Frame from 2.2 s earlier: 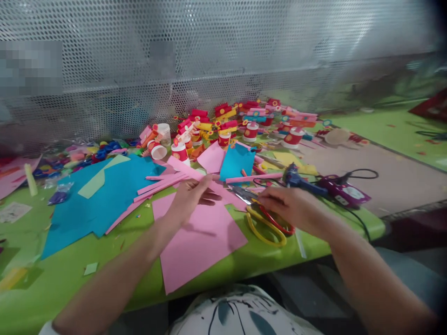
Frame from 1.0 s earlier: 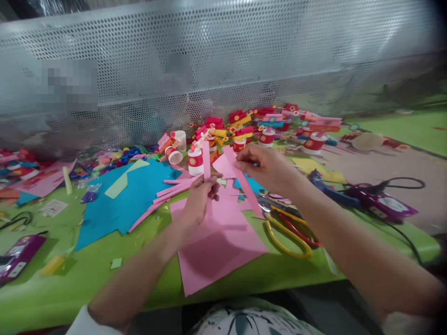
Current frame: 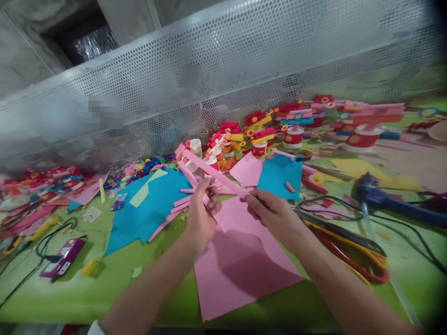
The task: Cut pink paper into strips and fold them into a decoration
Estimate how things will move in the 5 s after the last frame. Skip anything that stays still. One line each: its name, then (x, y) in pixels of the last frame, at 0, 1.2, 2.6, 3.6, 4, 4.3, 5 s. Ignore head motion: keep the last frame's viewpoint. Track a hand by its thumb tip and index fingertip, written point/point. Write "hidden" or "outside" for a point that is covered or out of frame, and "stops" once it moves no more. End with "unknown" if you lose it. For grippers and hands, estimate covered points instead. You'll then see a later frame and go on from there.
pink paper strip: (194, 182) hidden (190, 219) (190, 212) (197, 207) stops
pink paper strip: (215, 173) (203, 177) (210, 173) (217, 168) (228, 175) stops
right hand: (244, 194)/(244, 204) (237, 202)/(230, 211) (235, 203)/(235, 214) (236, 206)/(238, 205) (241, 200)/(243, 205) stops

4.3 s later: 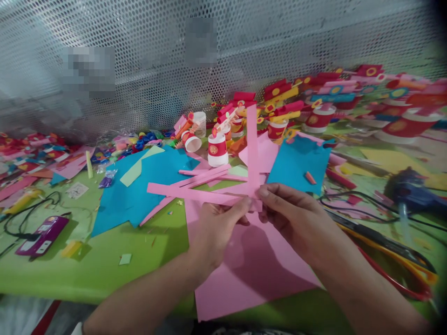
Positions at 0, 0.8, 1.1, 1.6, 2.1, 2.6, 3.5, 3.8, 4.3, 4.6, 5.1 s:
pink paper strip: (253, 155) (256, 156) (254, 158) (253, 161) (251, 160) (249, 156) (252, 148) (253, 149) (257, 146) (254, 146) (258, 141)
left hand: (253, 197)/(254, 203) (251, 197)/(253, 201) (251, 197)/(253, 203) (250, 196)/(252, 203) (249, 196)/(251, 200) (247, 192)/(248, 194) (250, 193)/(248, 193) (251, 196)/(248, 195) (250, 196)/(249, 195) (249, 192)/(246, 196) (248, 193)/(245, 195)
right hand: (258, 191)/(260, 196) (258, 191)/(260, 197) (257, 192)/(258, 198) (256, 193)/(258, 197) (256, 192)/(257, 199) (249, 200)/(247, 197) (250, 195)/(249, 193) (250, 195)/(250, 193) (249, 195)/(251, 195) (248, 198)/(248, 196) (250, 199)/(249, 193)

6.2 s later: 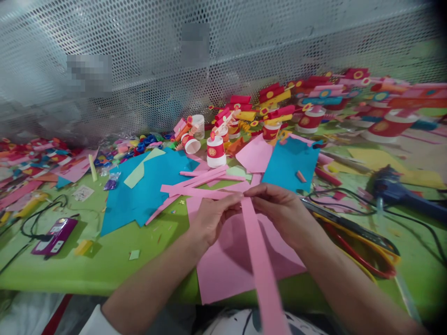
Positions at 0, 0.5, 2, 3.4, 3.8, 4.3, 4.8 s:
pink paper strip: (201, 194) (197, 192) (199, 194) (202, 192) (196, 189) (197, 185) (208, 181)
pink paper strip: (260, 261) (245, 250) (258, 249) (253, 250) (241, 250) (235, 256) (242, 252)
left hand: (243, 192)/(243, 195) (240, 188)/(238, 183) (242, 189)/(243, 190) (244, 191)/(244, 190) (239, 190)/(241, 193) (241, 195)/(241, 199) (247, 194)/(247, 197)
right hand: (246, 198)/(247, 194) (250, 190)/(246, 186) (248, 192)/(247, 195) (247, 194)/(248, 204) (241, 195)/(242, 204) (244, 194)/(248, 210) (252, 190)/(257, 208)

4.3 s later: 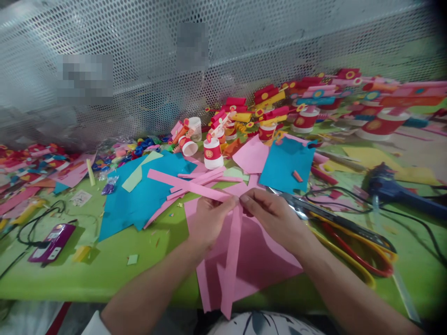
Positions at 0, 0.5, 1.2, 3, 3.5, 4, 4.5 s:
pink paper strip: (193, 187) (204, 183) (193, 185) (327, 217) (327, 204) (321, 191) (319, 187)
pink paper strip: (233, 258) (239, 253) (237, 245) (245, 252) (244, 252) (254, 243) (259, 243)
right hand: (240, 195)/(244, 211) (247, 191)/(254, 209) (242, 193)/(248, 210) (246, 200)/(251, 212) (242, 200)/(242, 206) (241, 198)/(238, 199) (244, 197)/(245, 202)

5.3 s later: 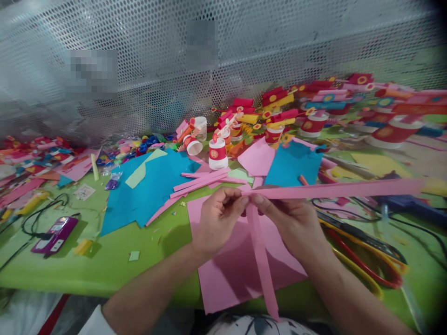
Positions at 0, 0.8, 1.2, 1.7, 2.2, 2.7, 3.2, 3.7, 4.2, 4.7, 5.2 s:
pink paper strip: (332, 191) (319, 190) (323, 189) (301, 181) (290, 174) (278, 176) (280, 173) (249, 142) (219, 154) (210, 170) (204, 186)
pink paper strip: (261, 258) (266, 264) (270, 257) (280, 256) (283, 252) (283, 252) (285, 254) (305, 226) (316, 170) (289, 157) (270, 150)
left hand: (248, 198)/(245, 200) (252, 197)/(244, 201) (253, 199)/(245, 203) (248, 194)/(243, 202) (242, 196)/(240, 203) (241, 197)/(237, 204) (240, 200)/(237, 205) (232, 183)/(227, 192) (241, 190)/(237, 197) (245, 193)/(243, 203) (243, 192)/(248, 196)
right hand: (250, 194)/(250, 203) (249, 194)/(248, 199) (252, 193)/(248, 199) (249, 194)/(242, 199) (242, 197)/(249, 211) (242, 201)/(251, 215) (240, 205)/(245, 215) (277, 175)/(262, 184) (242, 202)/(244, 202) (246, 201)/(256, 210) (246, 200)/(251, 200)

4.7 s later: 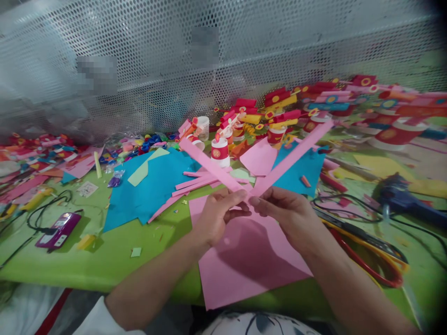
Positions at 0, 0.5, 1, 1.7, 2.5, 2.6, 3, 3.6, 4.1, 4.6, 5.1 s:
pink paper strip: (213, 168) (207, 184) (207, 185) (208, 185) (205, 185) (203, 185) (202, 189) (203, 187) (203, 189) (202, 191) (203, 194)
pink paper strip: (292, 156) (273, 149) (281, 146) (269, 209) (230, 238) (232, 235) (235, 234) (237, 236) (235, 234) (235, 234) (238, 237)
left hand: (247, 191)/(245, 201) (246, 190)/(250, 195) (247, 193)/(246, 195) (243, 190)/(246, 197) (247, 192)/(246, 190) (247, 191)/(247, 190) (247, 192)/(247, 192) stops
right hand: (249, 200)/(258, 208) (249, 199)/(253, 199) (249, 198)/(253, 199) (251, 199)/(247, 193) (251, 195)/(247, 191) (253, 194)/(248, 191) (250, 197)/(248, 195) (250, 197)/(249, 197) (249, 196)/(247, 196) (250, 195)/(247, 194) (250, 195)/(249, 198)

